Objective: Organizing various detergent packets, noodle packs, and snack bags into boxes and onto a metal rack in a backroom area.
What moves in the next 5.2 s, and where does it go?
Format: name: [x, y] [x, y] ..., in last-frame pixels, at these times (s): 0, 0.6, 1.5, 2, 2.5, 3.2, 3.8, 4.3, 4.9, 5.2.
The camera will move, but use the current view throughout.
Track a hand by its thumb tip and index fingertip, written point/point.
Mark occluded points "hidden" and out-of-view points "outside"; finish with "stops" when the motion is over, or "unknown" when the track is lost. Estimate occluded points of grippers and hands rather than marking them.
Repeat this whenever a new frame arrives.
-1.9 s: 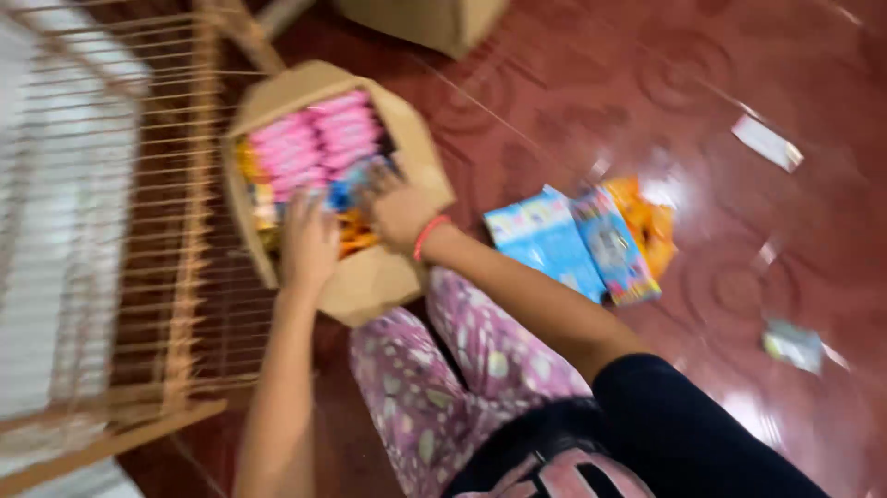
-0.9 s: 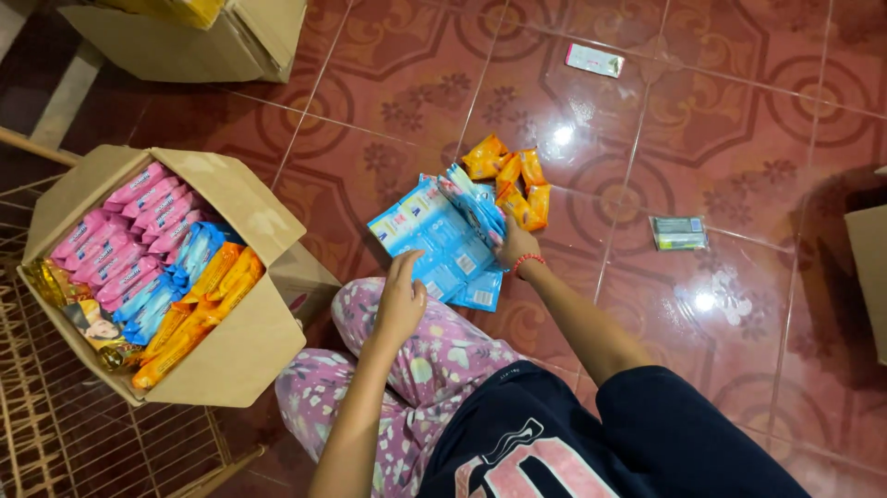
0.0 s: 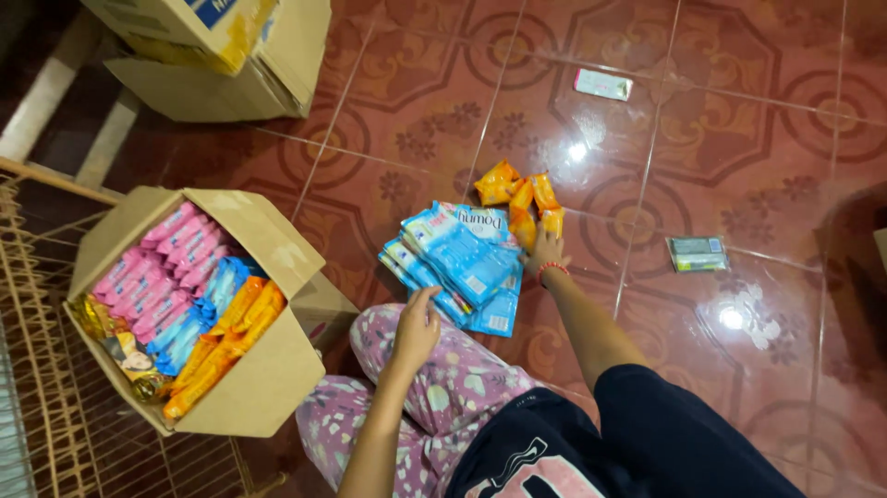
orange sachet strip: [523, 202] [505, 232] [389, 274] [365, 268] [385, 258] [370, 294] [335, 318] [223, 307] [198, 251] [193, 271]
left hand: [432, 312]/[438, 289] [442, 291]/[444, 274] [378, 259]/[384, 216] [277, 295]/[286, 230] [330, 290]/[336, 228] [341, 252]/[320, 237] [304, 274]/[287, 260] [166, 270]/[158, 267] [177, 218]/[172, 231] [174, 236]/[137, 230]
right hand: [518, 258]/[541, 219] [504, 221]/[494, 217] [459, 232]/[455, 234] [433, 314]/[414, 281] [427, 286]/[410, 290] [389, 262]/[367, 213] [334, 288]/[311, 256] [246, 359]/[234, 281] [198, 305]/[201, 248] [196, 269]/[186, 225]

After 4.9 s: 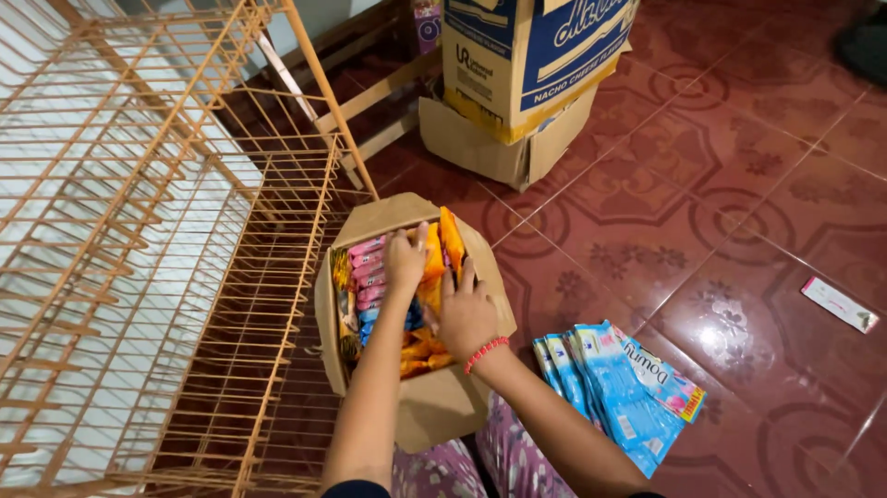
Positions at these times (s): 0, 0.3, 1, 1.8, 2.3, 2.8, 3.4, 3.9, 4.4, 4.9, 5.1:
orange sachet strip: [439, 263] [436, 280] [443, 279] [444, 287] [444, 285] [425, 241] stops
blue Downy sachet strip: [624, 390] [624, 390] [624, 390] [624, 390] [624, 390] [608, 360] [609, 350] [598, 348] [448, 288] [374, 271] [372, 270]
left hand: [424, 226]/[409, 232] [424, 241]/[404, 224] [443, 259]/[420, 225] [444, 258]/[429, 227] [436, 254]/[428, 229] [556, 322]/[572, 306] [558, 366]/[568, 358] [584, 345]/[563, 302] [446, 270]/[416, 232] [373, 258]/[361, 236] [397, 267]/[379, 253]
right hand: [425, 310]/[454, 266] [443, 281]/[457, 243] [449, 267]/[451, 228] [454, 285]/[447, 252] [452, 277]/[452, 242] [579, 364]/[581, 343] [593, 374]/[623, 339] [624, 376]/[614, 373] [460, 315]/[482, 257] [398, 294]/[390, 270] [390, 244]/[372, 225]

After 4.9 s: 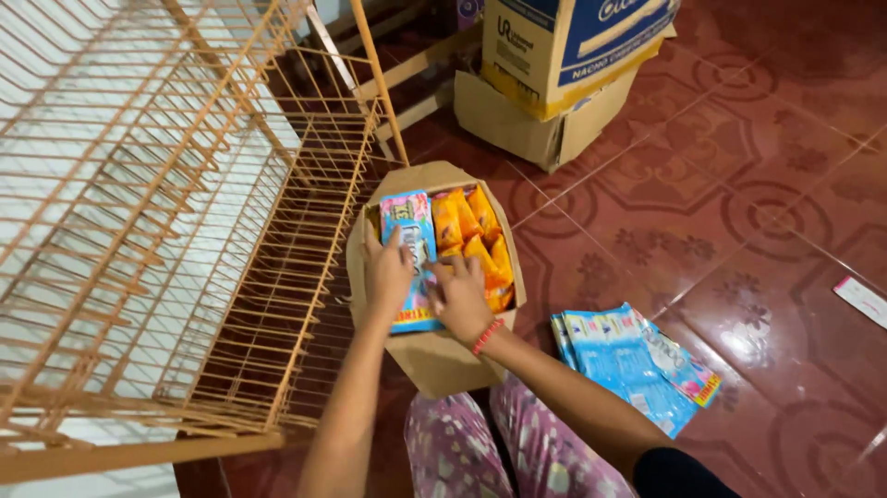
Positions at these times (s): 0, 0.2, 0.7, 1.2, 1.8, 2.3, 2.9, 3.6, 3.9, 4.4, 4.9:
blue Downy sachet strip: [412, 261] [410, 260] [399, 257] [406, 258] [393, 249] [395, 236] stops
blue Downy sachet strip: [619, 367] [619, 367] [619, 367] [619, 367] [619, 367] [607, 355] [592, 351] [555, 357] [603, 351] [686, 394] [662, 390]
left hand: [410, 248]/[399, 224] [433, 258]/[416, 243] [436, 263]/[408, 235] [436, 268]/[413, 239] [432, 275]/[435, 245] [568, 357]/[583, 330] [552, 364]/[560, 345] [558, 344]/[560, 338] [614, 350]/[621, 345] [710, 403]/[717, 377] [588, 332]/[586, 331]
right hand: [434, 286]/[427, 262] [428, 235]/[412, 215] [384, 214]/[376, 199] [388, 214]/[380, 196] [525, 288]/[506, 262] [559, 373]/[581, 338] [628, 370]/[640, 361] [562, 407]/[555, 417] [633, 357]/[629, 341] [650, 379]/[638, 366] [670, 391]/[645, 383]

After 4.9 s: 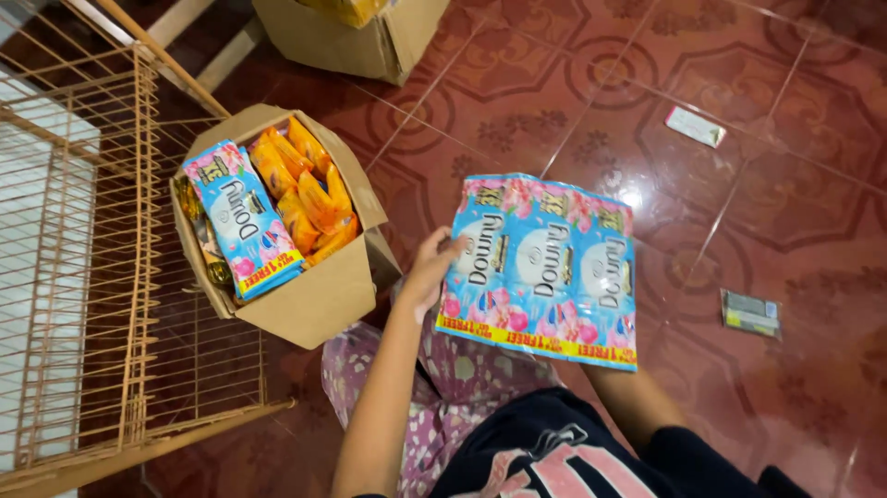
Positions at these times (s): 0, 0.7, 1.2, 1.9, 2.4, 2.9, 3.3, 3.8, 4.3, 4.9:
blue Downy sachet strip: [541, 270] [462, 311] [441, 299] [466, 297] [454, 300] [460, 293] [467, 290] [481, 276] [422, 290] [444, 292]
left hand: [465, 240]/[464, 240] [416, 285]/[406, 278] [400, 283]/[385, 260] [401, 295]/[392, 276] [413, 290]/[405, 271] [410, 291]/[403, 274] [412, 291]/[404, 274] [427, 286]/[417, 260] [391, 275]/[410, 269] [427, 272]/[442, 264]
right hand: [553, 267]/[534, 267] [541, 285]/[520, 295] [434, 298]/[452, 265] [535, 262]/[519, 227] [515, 280]/[498, 247] [530, 270]/[522, 235] [526, 269]/[535, 240] [525, 247]/[524, 243] [416, 302]/[417, 262] [452, 294]/[461, 257]

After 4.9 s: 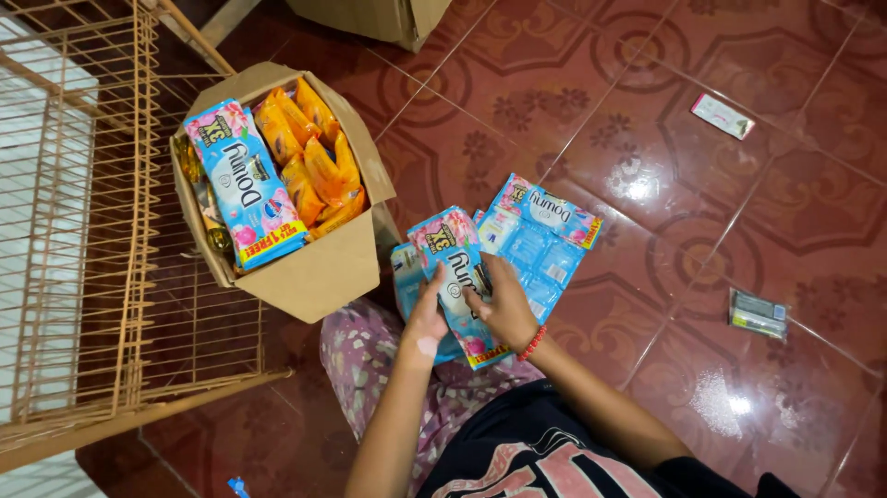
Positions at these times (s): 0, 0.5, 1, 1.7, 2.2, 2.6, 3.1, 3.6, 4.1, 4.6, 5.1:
blue Downy sachet strip: [457, 288] [485, 281] [464, 282] [441, 277] [465, 245] [438, 253] [445, 256] [348, 236] [293, 174] [287, 161] [291, 159]
left hand: [440, 265]/[455, 257] [486, 250]/[472, 238] [413, 246]/[441, 247] [388, 250]/[429, 231] [423, 207]/[419, 192] [387, 233]/[442, 216] [420, 266]/[431, 229] [315, 206]/[257, 177] [282, 152]/[239, 109] [318, 168]/[275, 146] [313, 165]/[273, 144]
right hand: [465, 290]/[477, 253] [528, 247]/[486, 258] [469, 289]/[455, 270] [456, 279]/[469, 247] [465, 266]/[458, 242] [434, 267]/[471, 215] [449, 273]/[468, 225] [357, 257]/[371, 204] [317, 198]/[303, 158] [253, 121]/[231, 100] [244, 114]/[225, 99]

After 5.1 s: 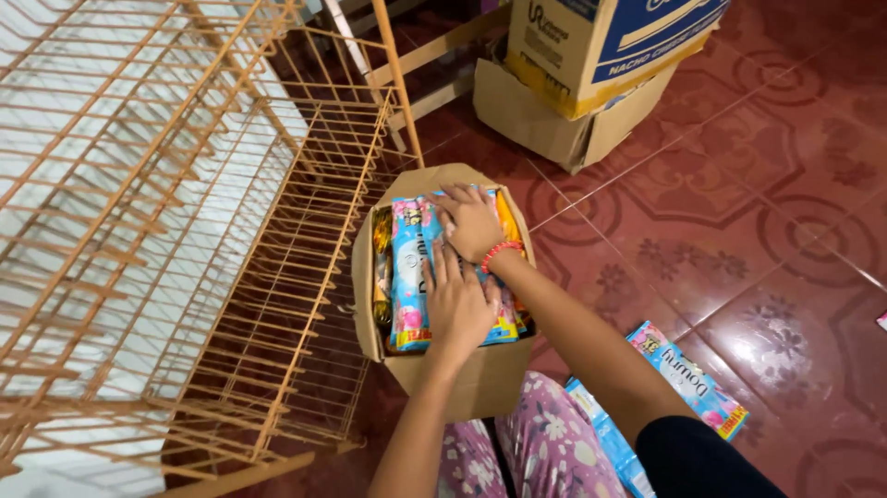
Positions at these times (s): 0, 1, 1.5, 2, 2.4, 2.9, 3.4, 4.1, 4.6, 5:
blue Downy sachet strip: [665, 387] [665, 387] [665, 387] [647, 394] [664, 401] [654, 403] [660, 405] [639, 413] [724, 418] [657, 383]
left hand: [490, 281]/[458, 250] [587, 371]/[606, 351] [616, 406]/[628, 403] [595, 403]/[606, 396] [595, 358]/[618, 373] [645, 397]/[643, 350] [669, 412]/[657, 371] [610, 386]/[596, 313] [800, 447]/[886, 366] [662, 367]/[700, 294]
right hand: [439, 214]/[427, 197] [629, 358]/[616, 342] [701, 424]/[706, 419] [693, 398]/[686, 385] [675, 425]/[653, 401] [720, 403]/[700, 385] [708, 385]/[659, 365] [648, 373]/[627, 353] [662, 362]/[650, 338] [671, 361]/[651, 337]

